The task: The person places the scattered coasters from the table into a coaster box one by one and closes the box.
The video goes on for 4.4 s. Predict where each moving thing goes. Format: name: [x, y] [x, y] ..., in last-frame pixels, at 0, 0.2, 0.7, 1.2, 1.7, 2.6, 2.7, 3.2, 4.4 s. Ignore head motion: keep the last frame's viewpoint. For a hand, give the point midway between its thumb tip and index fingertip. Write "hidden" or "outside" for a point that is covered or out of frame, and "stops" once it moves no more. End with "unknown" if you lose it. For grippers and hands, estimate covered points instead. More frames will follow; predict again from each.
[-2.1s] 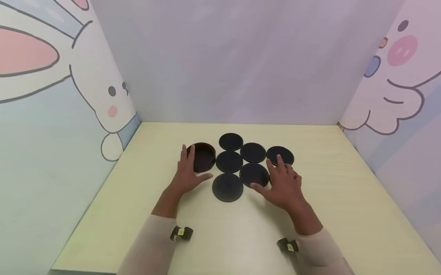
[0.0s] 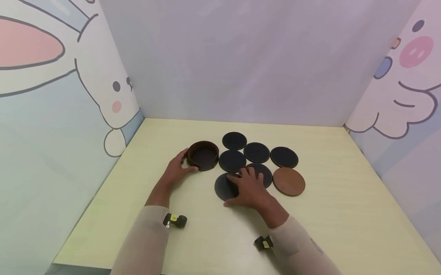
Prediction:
black round coaster: [229, 186] [230, 187] [228, 187] [227, 186] [224, 183] [215, 168] [213, 166] [208, 154] [203, 152]
right hand: [225, 192] [225, 192] [224, 193] [223, 191] [221, 187] [212, 172] [210, 169] [205, 156] [199, 153]

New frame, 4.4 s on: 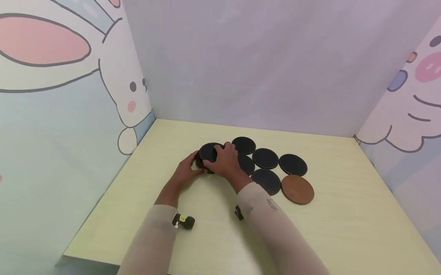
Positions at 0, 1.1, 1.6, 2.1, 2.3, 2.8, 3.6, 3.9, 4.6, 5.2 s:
black round coaster: [245, 165] [245, 165] [245, 165] [245, 165] [245, 165] [245, 165] [238, 166] [238, 166] [238, 164] [238, 159]
right hand: [209, 155] [209, 156] [223, 151] [235, 157] [234, 160] [230, 164] [231, 164] [231, 164] [233, 160] [234, 154]

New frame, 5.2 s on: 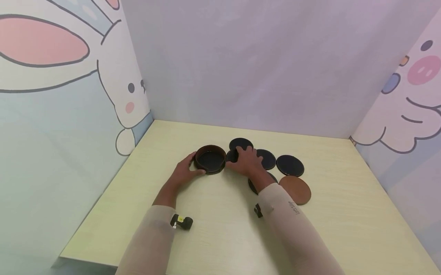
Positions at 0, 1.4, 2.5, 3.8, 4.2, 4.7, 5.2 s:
black round coaster: [236, 158] [231, 153] [219, 154] [207, 158] stops
right hand: [232, 155] [226, 150] [214, 152] [203, 155] [206, 153] [218, 142] [232, 140]

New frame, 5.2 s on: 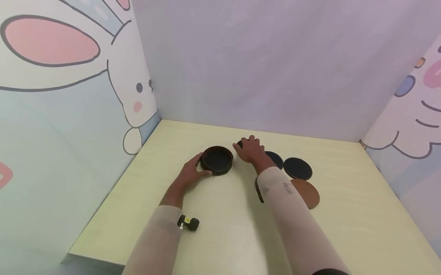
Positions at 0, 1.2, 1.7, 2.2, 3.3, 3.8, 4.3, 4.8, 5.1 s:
right hand: [239, 141] [243, 152] [242, 151] [244, 149] [240, 143] [238, 143] [239, 143] [237, 145] [233, 145]

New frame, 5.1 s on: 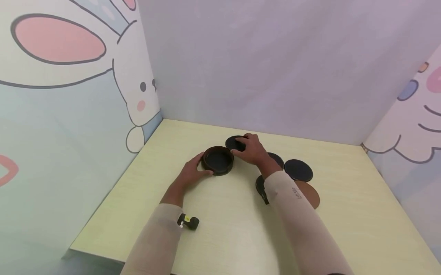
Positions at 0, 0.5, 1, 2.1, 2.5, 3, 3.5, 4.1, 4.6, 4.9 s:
black round coaster: [238, 144] [230, 148] [221, 155] [216, 158] stops
right hand: [235, 145] [226, 149] [219, 154] [213, 157] [212, 158] [216, 157] [227, 157] [244, 161] [256, 172] [264, 174]

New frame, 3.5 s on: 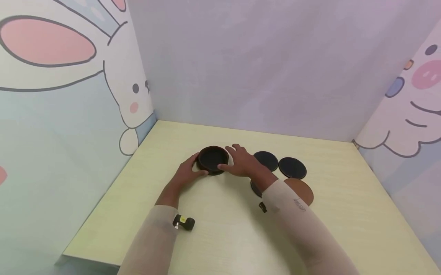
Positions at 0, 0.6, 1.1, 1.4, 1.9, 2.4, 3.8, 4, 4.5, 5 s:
black round coaster: [257, 188] [257, 188] [257, 188] [257, 188] [257, 188] [257, 188] [270, 187] [269, 187] [266, 186] [263, 184]
right hand: [222, 157] [239, 160] [251, 171] [258, 173] [264, 176] [265, 182] [259, 189] stops

